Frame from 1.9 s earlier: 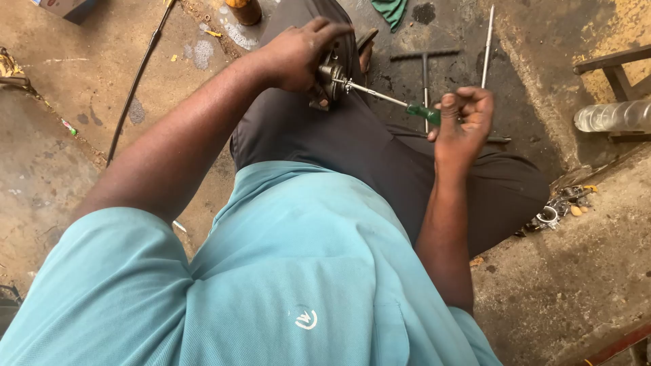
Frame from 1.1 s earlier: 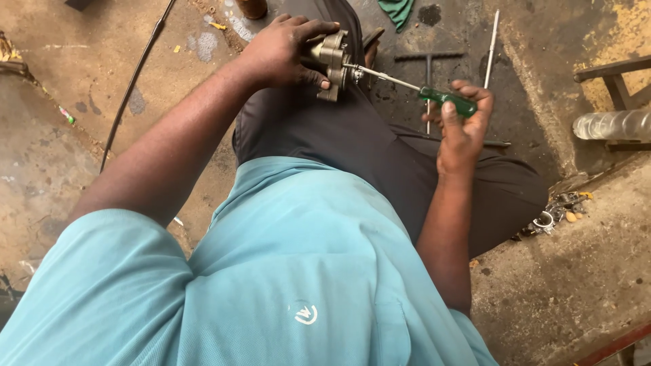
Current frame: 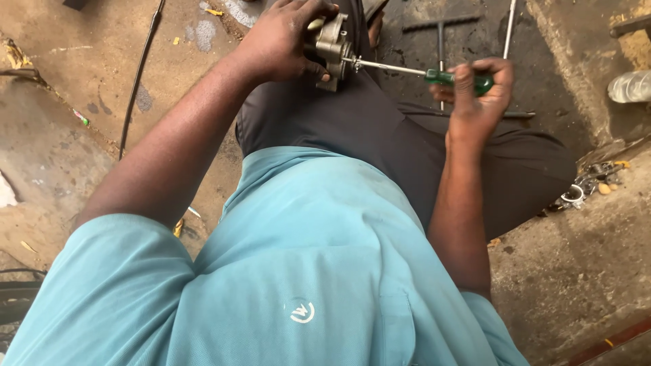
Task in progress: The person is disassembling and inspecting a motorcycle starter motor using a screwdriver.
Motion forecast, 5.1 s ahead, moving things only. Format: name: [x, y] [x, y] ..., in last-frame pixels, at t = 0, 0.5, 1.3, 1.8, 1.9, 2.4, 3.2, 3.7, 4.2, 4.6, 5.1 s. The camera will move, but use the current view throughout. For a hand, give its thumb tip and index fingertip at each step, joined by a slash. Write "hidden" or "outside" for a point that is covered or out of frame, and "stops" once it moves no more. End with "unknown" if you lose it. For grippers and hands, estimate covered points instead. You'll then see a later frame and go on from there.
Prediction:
green-handled screwdriver: [422, 73] [424, 71] [419, 76] [415, 82] [417, 81] [416, 81] [416, 79] [415, 80] [416, 78] [407, 80] [414, 80]
metal starter motor: [324, 48] [325, 46] [325, 50] [325, 49] [324, 48] [322, 49] [324, 48] [324, 50] [324, 50] [322, 55] [321, 70]
left hand: [321, 75]/[331, 9] [321, 76]/[330, 6] [319, 78]/[329, 9] [318, 76]/[328, 9] [318, 78]/[326, 9] [316, 75]/[324, 6] [320, 80]/[327, 9] [318, 81]/[326, 10] [318, 82]/[326, 11] [337, 52]/[345, 11] [357, 76]/[358, 65]
right hand: [461, 68]/[474, 66] [460, 75]/[477, 63] [455, 81]/[468, 67] [451, 91]/[454, 87] [452, 93]/[462, 83] [453, 93]/[463, 74] [458, 89]/[456, 93] [454, 85]/[458, 96] [449, 89]/[460, 80] [446, 86]/[448, 94] [441, 90]/[463, 71]

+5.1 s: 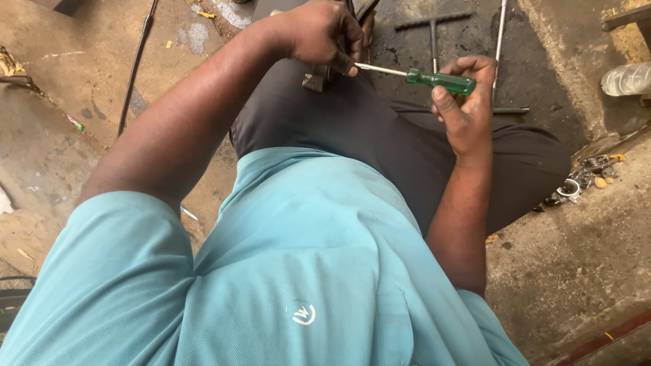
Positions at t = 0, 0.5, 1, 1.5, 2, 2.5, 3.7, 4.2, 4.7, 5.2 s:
green-handled screwdriver: [410, 75] [413, 68] [406, 64] [409, 62] [409, 66] [408, 65] [406, 66] [407, 74] [412, 64] [412, 64]
left hand: [353, 73]/[354, 62] [362, 43]/[352, 49] [372, 2]/[358, 37] outside/[365, 31] outside/[373, 23] outside/[370, 22] outside/[366, 24] [372, 4]/[368, 27] [372, 23]/[362, 40] [364, 34]/[355, 39]
right hand: [438, 85]/[459, 65] [443, 79]/[457, 70] [444, 71]/[458, 61] [443, 69]/[468, 52] [439, 72]/[457, 59] [442, 69]/[460, 60] [437, 78]/[460, 56] [450, 70]/[450, 69] [457, 69]/[457, 66] [454, 71]/[456, 67]

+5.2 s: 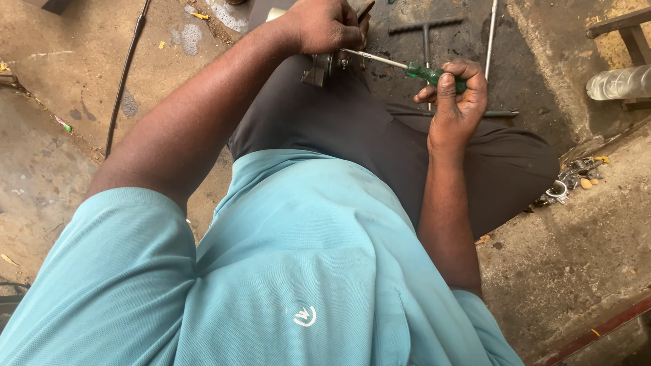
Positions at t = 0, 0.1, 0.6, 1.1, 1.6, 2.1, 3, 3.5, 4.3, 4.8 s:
green-handled screwdriver: [406, 67] [405, 67] [399, 75] [401, 68] [398, 70] [399, 71] [397, 69] [396, 64] [393, 70] [394, 75]
left hand: [358, 38]/[350, 42] [359, 41]/[351, 45] [355, 38]/[351, 44] [356, 19]/[357, 41] [352, 24]/[354, 40] [353, 24]/[353, 41] [350, 23]/[352, 41] [348, 15]/[350, 32] [347, 33]/[342, 36] [350, 37]/[346, 36]
right hand: [446, 74]/[448, 71] [447, 72]/[447, 70] [440, 71]/[449, 64] [430, 78]/[444, 69] [425, 79]/[444, 66] [437, 70]/[443, 69] [430, 72]/[442, 65] [422, 73]/[438, 65] [417, 82]/[424, 70] [409, 85]/[414, 69]

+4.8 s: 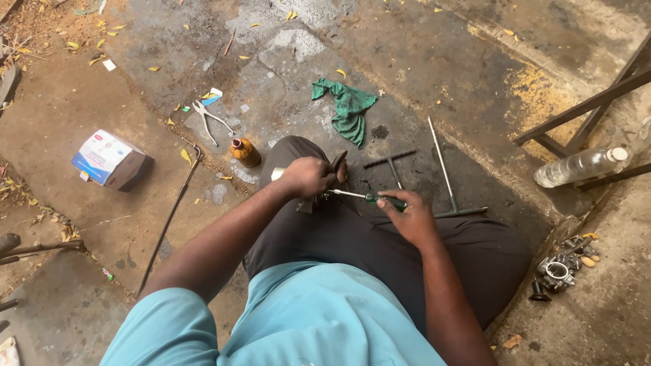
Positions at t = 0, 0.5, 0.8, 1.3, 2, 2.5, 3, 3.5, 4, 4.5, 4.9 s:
green-handled screwdriver: [367, 197] [358, 209] [357, 213] [357, 213] [351, 200] [361, 199] [366, 189] stops
left hand: [332, 178]/[330, 179] [333, 185]/[326, 183] [335, 189]/[329, 183] [336, 191]/[327, 183] [330, 183]/[327, 178] [332, 177]/[330, 173] [334, 166]/[328, 164] stops
right hand: [379, 202]/[381, 192] [372, 213]/[360, 212] [367, 217]/[357, 210] [361, 211]/[351, 210] [353, 213]/[353, 199] [367, 201]/[372, 184] [384, 191]/[395, 172] [386, 189]/[393, 176] [383, 188]/[396, 173] [385, 195]/[404, 166] [385, 190]/[404, 168]

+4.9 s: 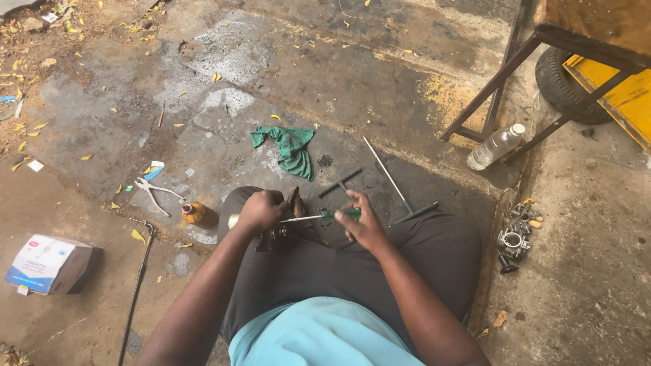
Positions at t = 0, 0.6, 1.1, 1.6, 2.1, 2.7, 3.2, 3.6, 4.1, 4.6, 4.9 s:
right hand: [338, 214]/[350, 191] [339, 211]/[351, 190] [341, 217]/[347, 193] [344, 210]/[342, 202] [340, 217]/[349, 188] [339, 217]/[349, 189] [346, 212]/[343, 204] [344, 223]/[345, 198] [345, 210]/[343, 204] [339, 218]/[350, 191] [339, 216]/[350, 189]

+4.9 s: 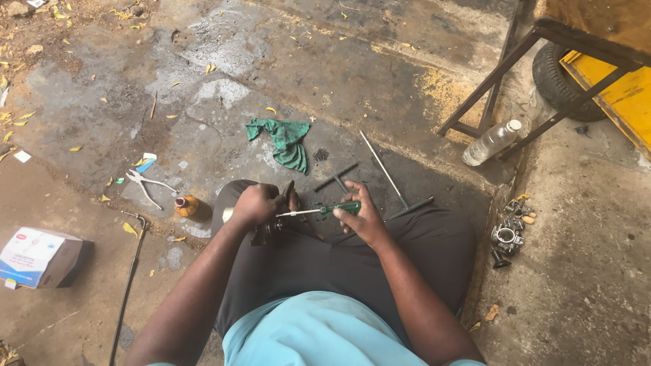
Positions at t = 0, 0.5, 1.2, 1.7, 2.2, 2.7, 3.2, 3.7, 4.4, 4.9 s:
green-handled screwdriver: [319, 210] [318, 211] [321, 211] [319, 210] [320, 214] [337, 216] [284, 218] [286, 217] stops
left hand: [282, 197]/[277, 200] [280, 194]/[274, 195] [279, 188]/[280, 197] [277, 187]/[279, 194] [278, 190]/[279, 198] [274, 185]/[271, 185] [279, 191]/[275, 199] [279, 196]/[276, 199] stops
right hand: [336, 210]/[347, 183] [338, 211]/[348, 186] [342, 202]/[341, 197] [336, 209]/[340, 192] [333, 216]/[338, 199] [334, 226]/[332, 213] [275, 224]/[285, 214] [275, 226]/[283, 217] [278, 223]/[283, 221] [277, 229]/[282, 217]

